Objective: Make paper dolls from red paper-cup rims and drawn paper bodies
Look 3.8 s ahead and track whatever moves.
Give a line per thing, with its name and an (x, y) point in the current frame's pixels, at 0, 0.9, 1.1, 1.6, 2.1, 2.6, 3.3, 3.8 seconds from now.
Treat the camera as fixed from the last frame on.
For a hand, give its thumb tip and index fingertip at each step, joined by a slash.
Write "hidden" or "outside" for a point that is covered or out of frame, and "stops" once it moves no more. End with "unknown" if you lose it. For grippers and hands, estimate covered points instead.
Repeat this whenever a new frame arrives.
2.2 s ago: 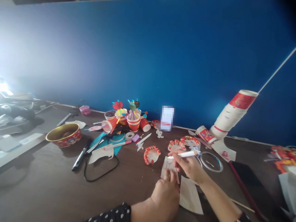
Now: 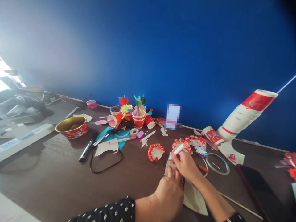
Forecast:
white marker with orange end: (177, 151) (179, 151) (179, 151) (181, 149) (186, 149) (188, 152) (187, 155) (189, 158)
small white paper-cup panel: (167, 168) (168, 167) (169, 166) (172, 167) stops
left hand: (182, 189)/(181, 175) (182, 189)/(180, 174) (181, 188)/(180, 174) (181, 190)/(181, 173) (180, 187)/(180, 172) (180, 189)/(180, 174) (180, 190)/(181, 176) (177, 190)/(178, 182)
right hand: (171, 152)/(171, 155) (172, 152)/(173, 156) (173, 152)/(173, 155) (175, 150)/(176, 156) (179, 150)/(179, 154) (180, 152)/(180, 155) (181, 156)/(181, 160) (183, 159)/(182, 161)

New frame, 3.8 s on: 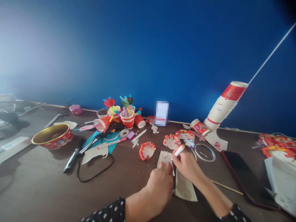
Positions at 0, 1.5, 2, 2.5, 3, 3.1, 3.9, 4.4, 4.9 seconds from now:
white marker with orange end: (179, 151) (182, 155) (181, 157) (179, 156) (179, 154) (179, 154) (179, 157) (178, 158) (176, 159)
small white paper-cup panel: (165, 162) (169, 168) (169, 168) (170, 169) stops
left hand: (170, 183)/(170, 175) (167, 168)/(170, 168) (166, 168)/(170, 166) (165, 169)/(171, 152) (165, 169)/(170, 150) stops
right hand: (174, 153)/(173, 155) (175, 157)/(175, 161) (175, 158)/(175, 162) (174, 158)/(173, 161) (173, 155)/(172, 156) (173, 155)/(172, 155) (174, 158)/(172, 160) (173, 160)/(173, 163) (172, 160)/(170, 164)

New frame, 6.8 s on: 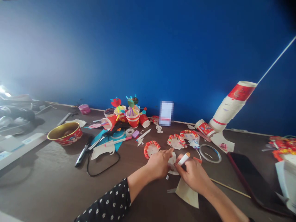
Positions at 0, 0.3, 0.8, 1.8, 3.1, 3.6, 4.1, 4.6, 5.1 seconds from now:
white marker with orange end: (183, 160) (181, 161) (179, 160) (179, 158) (179, 161) (179, 160) (177, 159) stops
left hand: (170, 169)/(173, 149) (170, 168)/(173, 149) (169, 167)/(173, 149) (167, 166)/(173, 150) (166, 166)/(173, 149) (167, 167)/(172, 149) (167, 166)/(174, 151) (165, 160)/(173, 150) (164, 160)/(173, 150)
right hand: (177, 162)/(177, 166) (176, 163)/(176, 169) (175, 164)/(174, 167) (174, 160)/(172, 163) (173, 162)/(172, 167) (173, 162)/(173, 166) (171, 163)/(172, 168) (170, 163)/(171, 167) (170, 161)/(170, 166)

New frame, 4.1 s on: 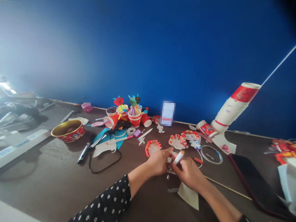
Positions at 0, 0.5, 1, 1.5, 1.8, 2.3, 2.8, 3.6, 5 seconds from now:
left hand: (168, 165)/(175, 151) (165, 160)/(174, 149) (165, 159)/(174, 150) (165, 159)/(173, 149) (165, 159)/(174, 150) (165, 159)/(173, 149) (165, 158)/(173, 149) (164, 160)/(173, 151) (166, 161)/(175, 154)
right hand: (172, 163)/(173, 168) (171, 162)/(172, 167) (171, 161)/(171, 166) (172, 158)/(169, 159) (171, 158)/(169, 160) (171, 159)/(169, 161) (171, 158)/(169, 161) (171, 158)/(170, 160) (173, 156)/(169, 156)

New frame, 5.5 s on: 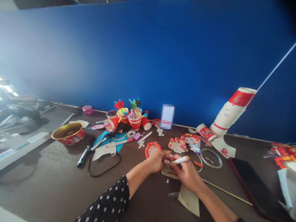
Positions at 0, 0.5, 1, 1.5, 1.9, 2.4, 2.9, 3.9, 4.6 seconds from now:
white marker with orange end: (180, 160) (200, 152) (212, 151) (193, 157) (185, 159) (182, 161) (182, 162) (184, 161) (185, 158)
cut-out paper doll body: (169, 166) (170, 165) (171, 165) (170, 165) (170, 165) (171, 165) (171, 165) (159, 158) (157, 161)
right hand: (172, 161)/(170, 164) (190, 149)/(189, 151) (202, 148)/(200, 148) (186, 154)/(183, 154) (182, 157)/(178, 155) (182, 163)/(178, 155) (181, 164)/(177, 157) (183, 165)/(179, 157) (182, 157)/(179, 150)

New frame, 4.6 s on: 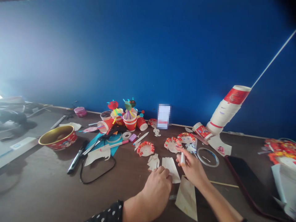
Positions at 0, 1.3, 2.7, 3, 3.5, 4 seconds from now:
left hand: (171, 186)/(169, 185) (172, 186)/(174, 181) (179, 199)/(180, 189) stops
right hand: (179, 158)/(176, 150) (172, 155)/(174, 160) (171, 157)/(173, 161) (172, 157)/(173, 161) (173, 159)/(175, 164) (175, 155)/(176, 159)

